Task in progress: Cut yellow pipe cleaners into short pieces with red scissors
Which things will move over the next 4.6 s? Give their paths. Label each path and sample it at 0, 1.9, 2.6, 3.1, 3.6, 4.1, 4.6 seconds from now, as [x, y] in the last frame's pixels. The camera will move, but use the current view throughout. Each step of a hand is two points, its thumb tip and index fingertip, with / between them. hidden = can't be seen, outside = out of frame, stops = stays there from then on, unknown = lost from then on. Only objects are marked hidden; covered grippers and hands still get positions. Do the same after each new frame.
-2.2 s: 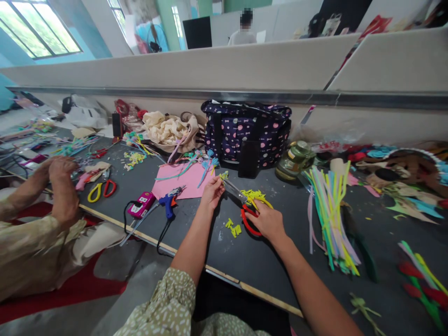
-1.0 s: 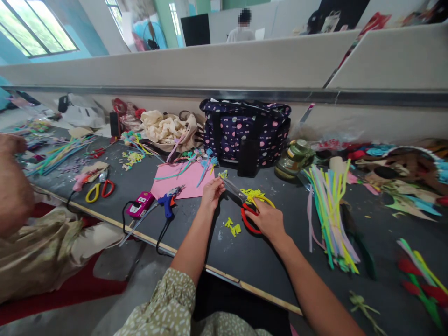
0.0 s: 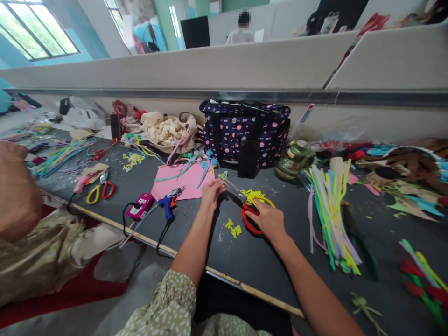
red and yellow handled scissors: [245, 200] [254, 195] [265, 191] stops
small bunch of yellow pipe cleaner segments: [233, 228] [233, 228] [233, 228] [235, 227] [236, 229] [239, 228] [239, 214]
left hand: [223, 181]/[221, 180] [225, 182]/[222, 179] [240, 193]/[241, 192] [241, 226]/[243, 224] [243, 229]/[243, 229] [237, 233]/[246, 225] [241, 215]/[242, 213]
right hand: [248, 210]/[253, 201] [256, 204]/[261, 198] [264, 198]/[263, 198] stops

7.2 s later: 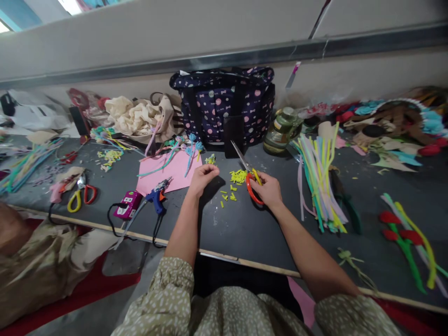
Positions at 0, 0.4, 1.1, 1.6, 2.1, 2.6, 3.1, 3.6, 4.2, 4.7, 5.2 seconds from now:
short yellow pipe cleaner piece: [214, 168] [195, 163] [191, 164] [190, 164] [195, 165] [199, 166] [204, 164] [205, 167] [209, 164] hidden hidden
left hand: [219, 172]/[218, 173] [200, 165]/[199, 159] [195, 164]/[193, 160] [191, 161]/[189, 158] unknown

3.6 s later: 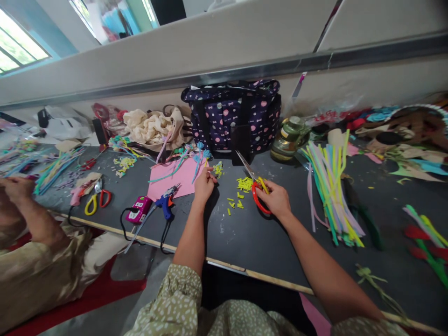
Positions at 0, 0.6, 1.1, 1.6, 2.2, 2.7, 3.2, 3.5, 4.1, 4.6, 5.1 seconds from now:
red and yellow handled scissors: [254, 181] [253, 180] [254, 179] [254, 180] [246, 189] stops
short yellow pipe cleaner piece: hidden hidden hidden [236, 196] [219, 170] [215, 171] stops
left hand: [211, 182]/[214, 168] [217, 183]/[218, 168] [234, 191]/[233, 191] [239, 195]/[236, 197] [221, 174]/[219, 171] [216, 173]/[215, 172] [218, 176]/[215, 175] stops
right hand: [255, 189]/[258, 186] [255, 189]/[257, 186] [255, 189]/[257, 185] [255, 189]/[257, 185] [248, 195]/[253, 187] [243, 201]/[248, 195] stops

